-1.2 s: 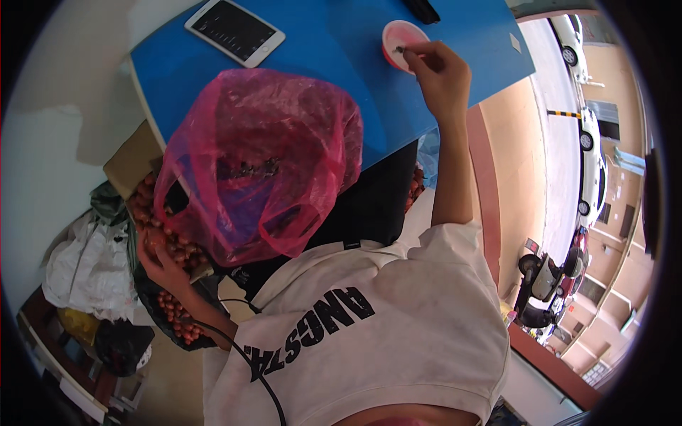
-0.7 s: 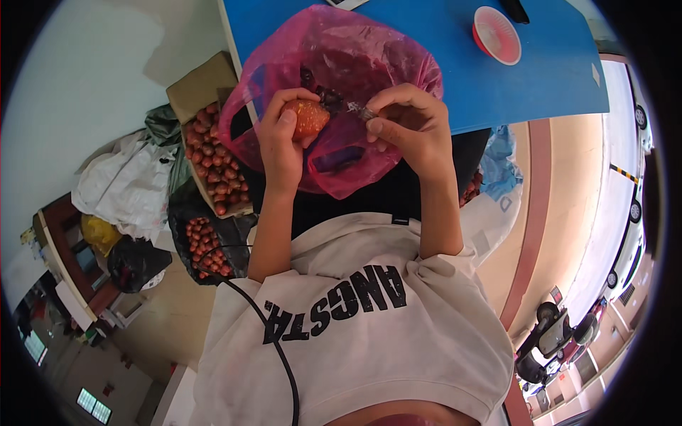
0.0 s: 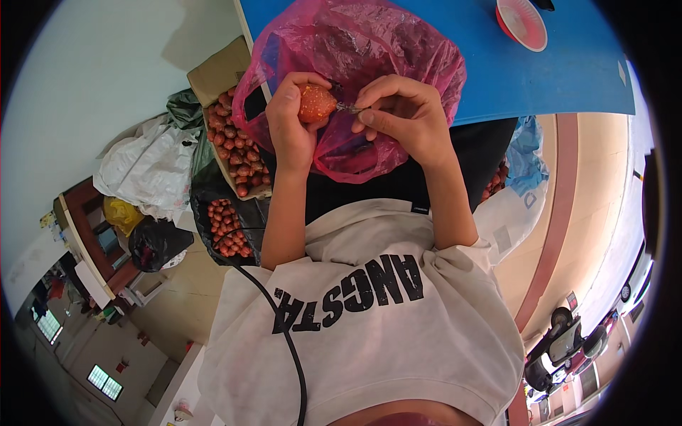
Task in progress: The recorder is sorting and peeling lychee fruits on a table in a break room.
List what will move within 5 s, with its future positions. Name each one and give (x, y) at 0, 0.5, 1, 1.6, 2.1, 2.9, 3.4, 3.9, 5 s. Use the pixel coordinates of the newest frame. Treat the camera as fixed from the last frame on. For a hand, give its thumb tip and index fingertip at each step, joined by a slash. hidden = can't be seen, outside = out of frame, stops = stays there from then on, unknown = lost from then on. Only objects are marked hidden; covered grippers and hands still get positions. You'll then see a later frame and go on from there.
orange-red speckled fruit: (313, 103) (318, 106) (326, 107) (326, 106) (328, 107) (331, 106) (332, 102) (342, 116) hidden
small dark fruit stem cap: (351, 109) (347, 111) (351, 112) (351, 110) (352, 112) (353, 111) (352, 109) (367, 119) hidden
left hand: (291, 88)/(324, 81) (297, 89)/(327, 87) (311, 93)/(333, 92) (312, 92)/(335, 90) (313, 93)/(338, 92) (317, 92)/(339, 91) (324, 89)/(341, 89) (335, 96)/(349, 82) (268, 145)/(261, 144)
right hand: (361, 121)/(362, 107) (358, 120)/(361, 111) (359, 119)/(366, 119) (362, 116)/(367, 115) (366, 115)/(368, 114) (364, 115)/(367, 115) (359, 113)/(362, 113) (372, 125)/(379, 118) (287, 113)/(281, 107)

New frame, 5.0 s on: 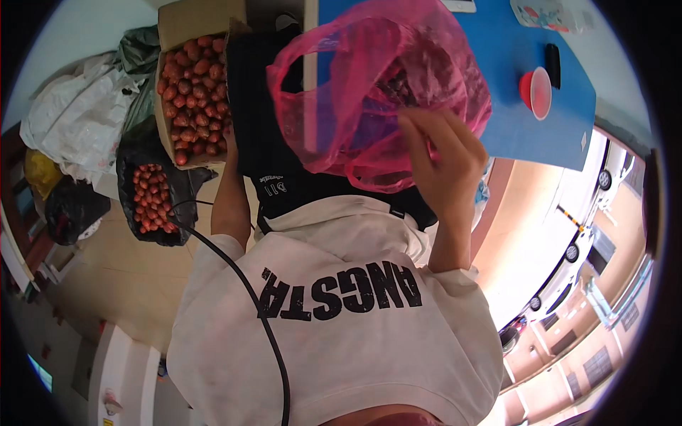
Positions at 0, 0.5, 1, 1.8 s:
left hand: (245, 115)/(234, 112) (238, 125)/(230, 121) (247, 120)/(252, 112) (251, 107)/(257, 102)
right hand: (407, 127)/(407, 120) (385, 91)/(382, 76) (428, 117)/(426, 103) (571, 116)/(572, 116)

